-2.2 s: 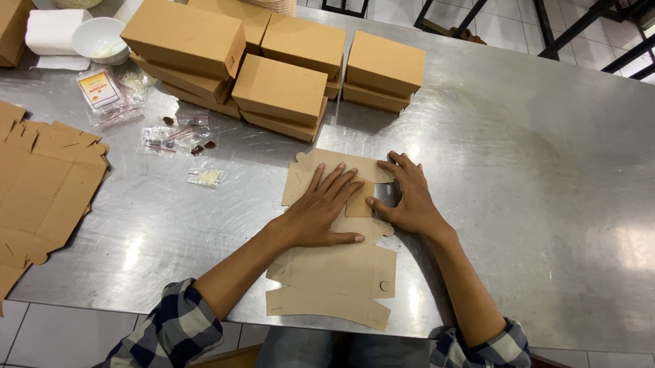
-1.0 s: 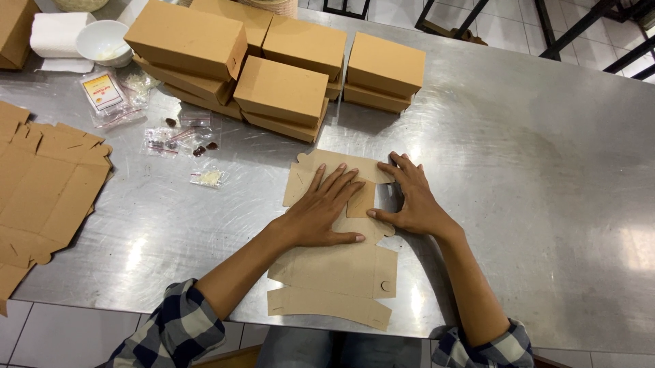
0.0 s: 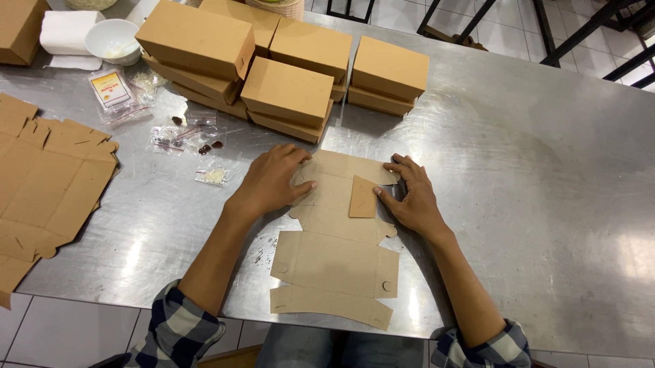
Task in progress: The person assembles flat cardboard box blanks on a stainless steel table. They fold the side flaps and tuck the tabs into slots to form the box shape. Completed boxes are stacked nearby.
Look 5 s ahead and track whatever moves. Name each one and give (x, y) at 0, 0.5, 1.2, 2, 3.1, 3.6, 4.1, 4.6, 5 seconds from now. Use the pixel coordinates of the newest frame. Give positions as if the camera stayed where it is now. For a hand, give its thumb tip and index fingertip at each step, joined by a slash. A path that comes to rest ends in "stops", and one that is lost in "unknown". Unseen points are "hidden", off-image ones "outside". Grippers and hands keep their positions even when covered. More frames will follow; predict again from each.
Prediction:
left hand: (309, 186)/(310, 161) (298, 176)/(301, 160) (308, 179)/(306, 150) (324, 170)/(330, 162) (320, 185)/(327, 165) (317, 196)/(327, 166) (314, 205)/(326, 168) (316, 187)/(326, 162) (319, 179)/(324, 160)
right hand: (377, 190)/(384, 166) (376, 192)/(382, 167) (374, 210)/(373, 170) (375, 188)/(377, 171) (367, 207)/(336, 194) stops

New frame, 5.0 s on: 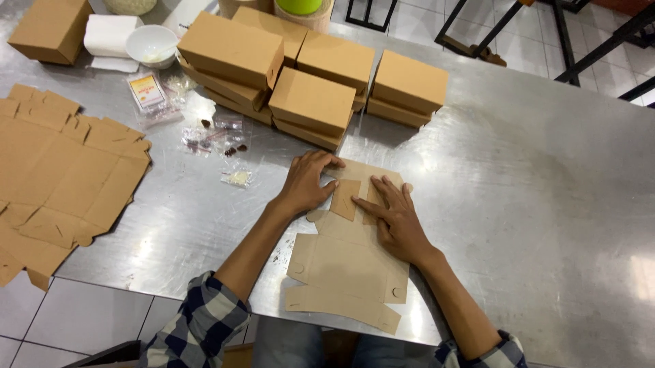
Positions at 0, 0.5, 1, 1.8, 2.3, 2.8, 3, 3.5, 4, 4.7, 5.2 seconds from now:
left hand: (336, 185)/(342, 168) (336, 179)/(342, 168) (337, 190)/(343, 168) (334, 193)/(342, 166) (337, 182)/(340, 162) (336, 186)/(343, 164) (337, 192)/(345, 167) (332, 205)/(335, 174) (335, 201)/(332, 170) (338, 182)/(328, 156) (337, 184)/(327, 160)

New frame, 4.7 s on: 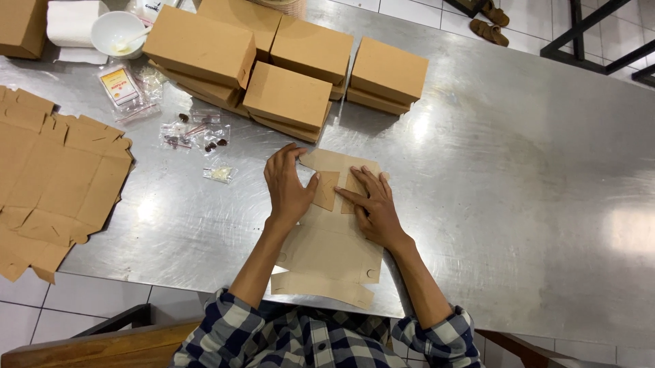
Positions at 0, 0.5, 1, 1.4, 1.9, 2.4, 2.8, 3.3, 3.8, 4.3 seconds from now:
flat cardboard box blank: (330, 230) (329, 230) (329, 233) (327, 237) (323, 265) (303, 253) (307, 253) stops
left hand: (316, 177)/(306, 152) (315, 178)/(304, 156) (313, 191)/(302, 168) (318, 214)/(311, 187) (320, 241)/(320, 225) (245, 221)/(278, 199) (283, 218)/(288, 204) (325, 230)/(318, 199) (328, 246)/(327, 206) (328, 240)/(327, 207)
right hand: (358, 202)/(334, 189) (359, 203)/(334, 189) (363, 200)/(345, 184) (356, 209)/(344, 198) (307, 229)/(325, 219) (359, 230)/(343, 211) (358, 221)/(348, 215) (356, 206)/(352, 205) (331, 217)/(342, 177) (336, 233)/(344, 177)

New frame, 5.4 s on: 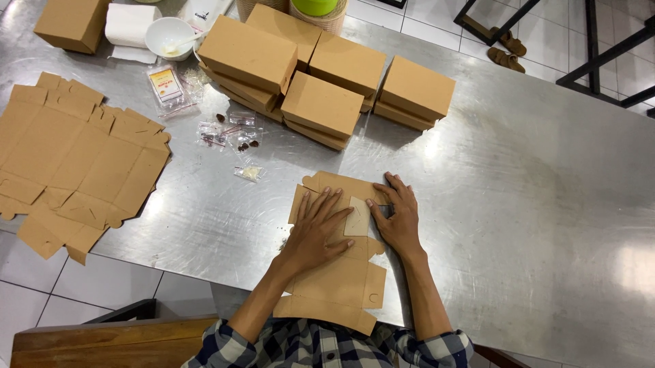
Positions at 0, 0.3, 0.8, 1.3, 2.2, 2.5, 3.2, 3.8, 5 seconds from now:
left hand: (352, 242)/(353, 210) (352, 242)/(353, 210) (352, 242)/(353, 210) (352, 243)/(353, 210) (353, 244)/(354, 211) (331, 221)/(331, 198) (307, 219)/(295, 187) (309, 217)/(300, 185) (314, 216)/(325, 197)
right hand: (369, 201)/(373, 185) (368, 208)/(373, 185) (360, 230)/(370, 186) (363, 221)/(372, 186) (370, 206)/(373, 187) (369, 207)/(373, 188) (361, 232)/(369, 189) (366, 214)/(370, 190) (340, 206)/(337, 191)

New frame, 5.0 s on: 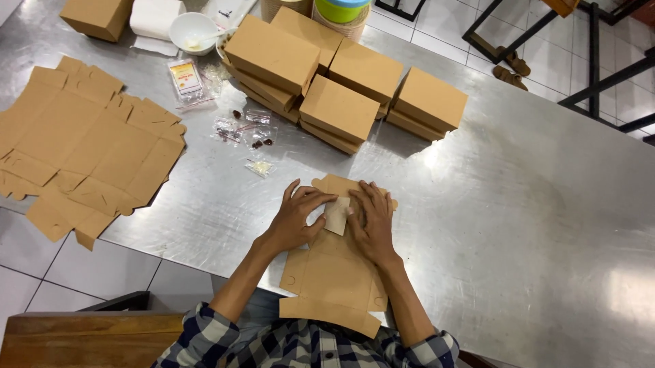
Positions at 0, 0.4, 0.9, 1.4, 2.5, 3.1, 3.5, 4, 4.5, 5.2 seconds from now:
flat cardboard box blank: (338, 257) (338, 254) (341, 254) (338, 252) (339, 255) (339, 256) (335, 259) (317, 239) (319, 229) (314, 236)
left hand: (324, 217)/(336, 198) (325, 202)/(332, 185) (325, 211)/(332, 186) (321, 226)/(331, 185) (326, 198)/(331, 186) (327, 235)/(330, 198) (335, 232)/(335, 209) (316, 188)/(320, 190) (336, 180)/(337, 187) (358, 282)/(354, 214)
right hand: (350, 208)/(347, 193) (343, 213)/(351, 189) (343, 212)/(352, 188) (343, 212)/(351, 188) (343, 212)/(351, 188) (343, 213)/(352, 189) (354, 217)/(361, 193) (369, 249)/(386, 219) (384, 241)/(396, 220) (378, 244)/(383, 233)

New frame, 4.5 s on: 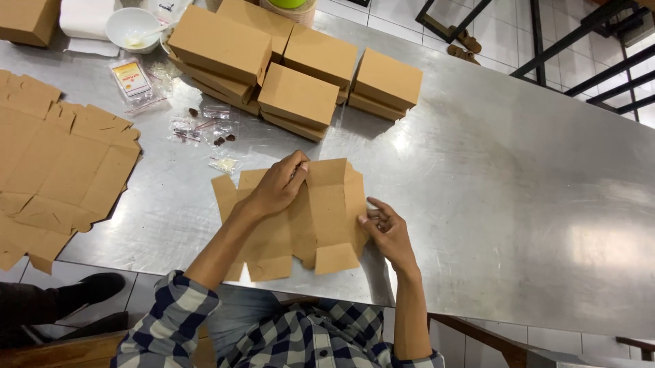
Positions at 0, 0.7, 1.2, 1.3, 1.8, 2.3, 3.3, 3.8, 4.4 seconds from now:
flat cardboard box blank: (295, 218) (291, 225) (301, 197) (323, 229) (299, 237) (300, 224) (290, 221) stops
left hand: (305, 166)/(308, 173) (340, 264)/(328, 198) (331, 242)/(324, 221) (324, 237)/(318, 217) (253, 213)/(256, 194) (310, 238)/(313, 213) (333, 280)/(341, 216) (339, 254)/(343, 207) (342, 254)/(344, 207)
right hand: (360, 220)/(369, 199) (355, 224)/(359, 214) (395, 211)/(397, 210) (394, 221)/(401, 226) (370, 228)/(370, 232) (366, 229)/(362, 231) (339, 230)/(339, 211) (335, 247)/(354, 196) (337, 240)/(358, 192)

